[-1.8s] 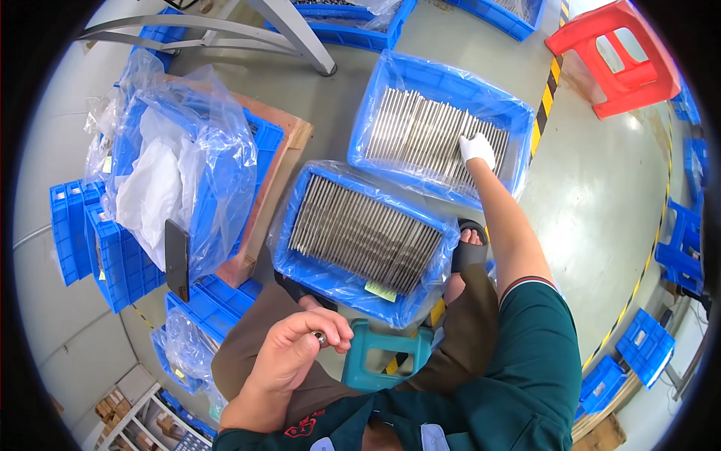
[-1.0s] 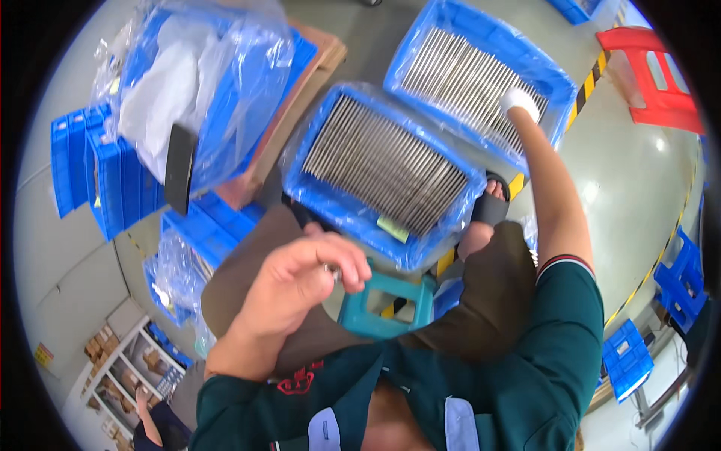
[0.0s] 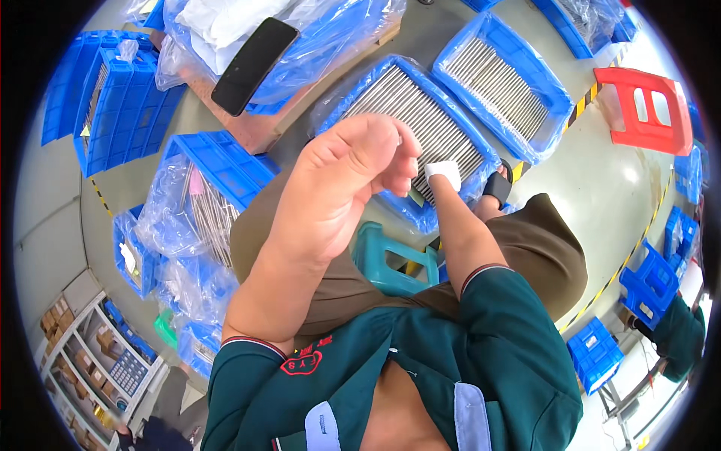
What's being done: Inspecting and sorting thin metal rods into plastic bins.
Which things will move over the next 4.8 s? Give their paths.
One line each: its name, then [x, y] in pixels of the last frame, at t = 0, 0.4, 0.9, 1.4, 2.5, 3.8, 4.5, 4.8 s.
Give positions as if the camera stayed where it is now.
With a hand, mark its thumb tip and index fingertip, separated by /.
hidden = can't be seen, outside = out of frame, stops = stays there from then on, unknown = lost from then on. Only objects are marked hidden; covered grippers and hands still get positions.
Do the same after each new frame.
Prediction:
bunch of thin metal rods: hidden [455, 159] [460, 164] [498, 159] [538, 176] [599, 173] [534, 144] [514, 161]
left hand: [376, 121]/[408, 148] [388, 129]/[418, 159] [392, 105]/[418, 127] [375, 67]/[402, 80] [508, 157]/[512, 159] [516, 208]/[510, 231] [496, 166]/[485, 183] [420, 69]/[447, 90]
right hand: [431, 166]/[440, 170] [444, 172]/[448, 175] [456, 160]/[450, 179] [484, 181]/[485, 188] [520, 186]/[515, 186] [590, 154]/[575, 168] [524, 155]/[518, 157] [500, 182]/[499, 185]

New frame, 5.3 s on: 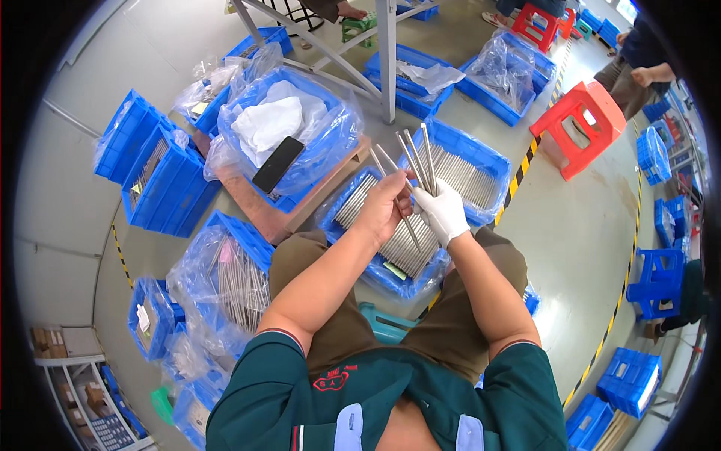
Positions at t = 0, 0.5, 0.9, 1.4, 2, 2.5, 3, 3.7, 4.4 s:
bunch of thin metal rods: [424, 180] [423, 175] [437, 171] [503, 159] [429, 167] [419, 190] [412, 193] [411, 219] [402, 222]
left hand: [399, 171]/[412, 177] [402, 178]/[412, 183] [414, 189]/[417, 212] [409, 197]/[413, 218] [406, 194]/[413, 209] [370, 157]/[387, 165] [401, 174]/[413, 183] [416, 190]/[419, 211] [404, 195]/[413, 213]
right hand: [417, 190]/[415, 190] [413, 183]/[409, 188] [425, 169]/[423, 179] [498, 141]/[493, 156] [419, 172]/[419, 186] [412, 196]/[411, 205] [414, 189]/[411, 180] [420, 168]/[420, 181] [454, 150]/[451, 169]

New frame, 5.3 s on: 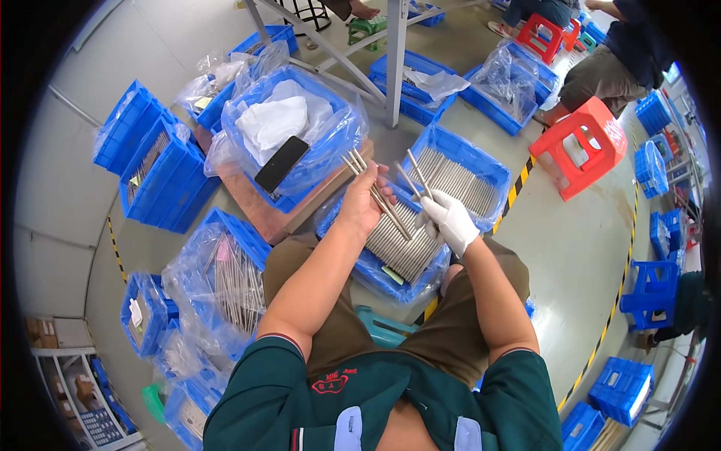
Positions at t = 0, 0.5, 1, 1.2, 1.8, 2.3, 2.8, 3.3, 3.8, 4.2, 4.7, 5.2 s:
bunch of thin metal rods: [377, 196] [388, 202] [384, 208] [391, 210] [400, 211] [411, 238] [408, 226] [382, 205] [390, 207] [391, 208] [399, 211] [402, 228]
left hand: [372, 163]/[384, 172] [389, 171]/[400, 181] [388, 173]/[398, 183] [396, 176]/[408, 185] [409, 181]/[420, 191] [430, 216]/[431, 232] [411, 195]/[420, 213] [386, 173]/[395, 185] [388, 173]/[403, 181] [389, 175]/[400, 186] [403, 183]/[414, 189] [420, 208]/[421, 223]
right hand: [426, 200]/[418, 201] [417, 203]/[411, 194] [414, 204]/[412, 212] [414, 203]/[416, 211] [421, 189]/[417, 201] [440, 168]/[436, 178] [415, 180]/[415, 197] [426, 187]/[418, 194] [413, 203]/[408, 188] [412, 194]/[403, 207] [415, 191]/[411, 207] [424, 169]/[419, 188]

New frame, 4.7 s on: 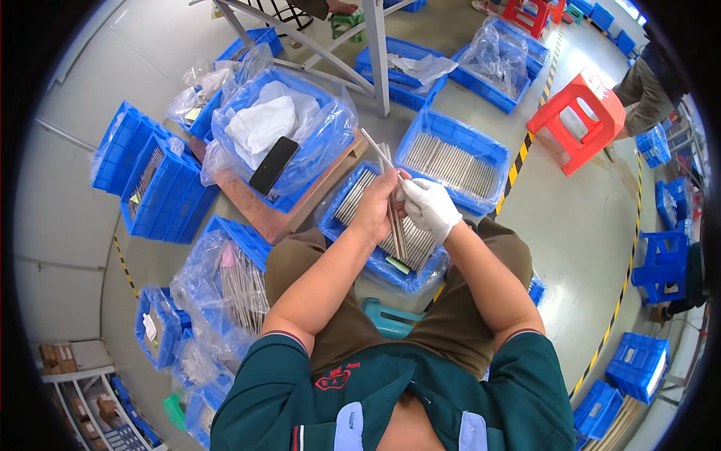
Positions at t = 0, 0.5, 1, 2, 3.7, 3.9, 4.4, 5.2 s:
small metal thread gauge: hidden hidden hidden [394, 197] [368, 178] [349, 170] [319, 168] [322, 164]
bunch of thin metal rods: [392, 201] [397, 217] [398, 221] [491, 166] hidden hidden hidden hidden
left hand: [393, 172]/[406, 177] [413, 195]/[416, 210] [401, 194]/[412, 211] [391, 188]/[399, 203] [363, 171]/[376, 185] [340, 163]/[356, 173] [303, 163]/[327, 169] [305, 159]/[330, 166]
right hand: [406, 179]/[403, 196] [414, 155]/[411, 175] [432, 161]/[432, 178] [503, 142]/[499, 147] [444, 167]/[447, 169] [412, 192]/[420, 194] [402, 236]/[409, 239] [417, 231]/[418, 240]

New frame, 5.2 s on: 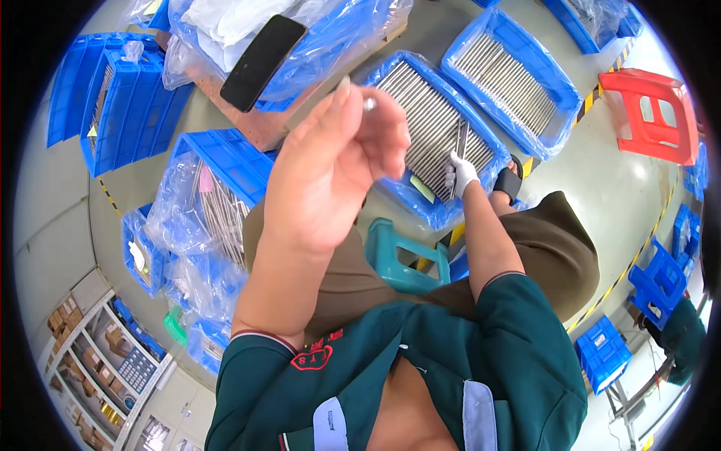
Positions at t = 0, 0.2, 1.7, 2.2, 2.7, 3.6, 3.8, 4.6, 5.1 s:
small metal thread gauge: [370, 105] [379, 87] hidden hidden hidden hidden hidden hidden hidden
bunch of thin metal rods: [460, 152] [464, 146] [555, 160] [557, 167] [591, 144] [560, 143] [535, 129] [518, 149] [522, 134]
left hand: [327, 87]/[388, 111] [357, 75]/[399, 95] [501, 117]/[516, 130] [506, 132]/[523, 149] [512, 150]/[515, 165] [525, 210]/[523, 223] [514, 200]/[503, 210] [447, 77]/[471, 91] [488, 123]/[495, 141]
right hand: [452, 151]/[451, 163] [457, 146]/[454, 163] [532, 175]/[530, 174] [532, 185]/[528, 178] [572, 146]/[562, 143] [524, 134]/[518, 144] [506, 132]/[503, 142] [501, 168]/[496, 166] [511, 142]/[513, 142]

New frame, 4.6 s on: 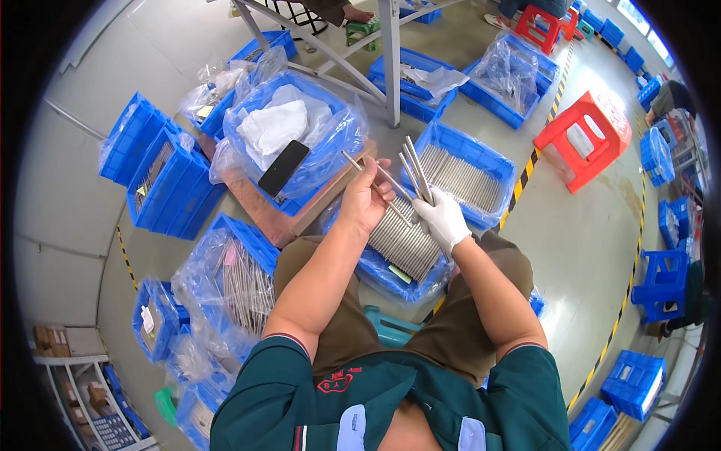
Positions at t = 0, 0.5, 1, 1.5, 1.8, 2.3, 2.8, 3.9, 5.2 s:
bunch of thin metal rods: [421, 187] [424, 180] [447, 179] [457, 172] [422, 179] [421, 188] [411, 195] [416, 215] [371, 188]
left hand: [370, 157]/[387, 164] [400, 178]/[408, 189] [421, 201]/[425, 219] [406, 200]/[416, 221] [414, 211]/[423, 227] [366, 161]/[379, 169] [398, 174]/[411, 181] [418, 196]/[423, 215] [366, 162]/[378, 170]
right hand: [416, 202]/[417, 206] [420, 188]/[425, 190] [430, 171]/[432, 180] [449, 160]/[451, 176] [411, 178]/[414, 191] [418, 192]/[416, 204] [415, 195]/[409, 189] [424, 174]/[425, 186] [419, 191]/[413, 200]

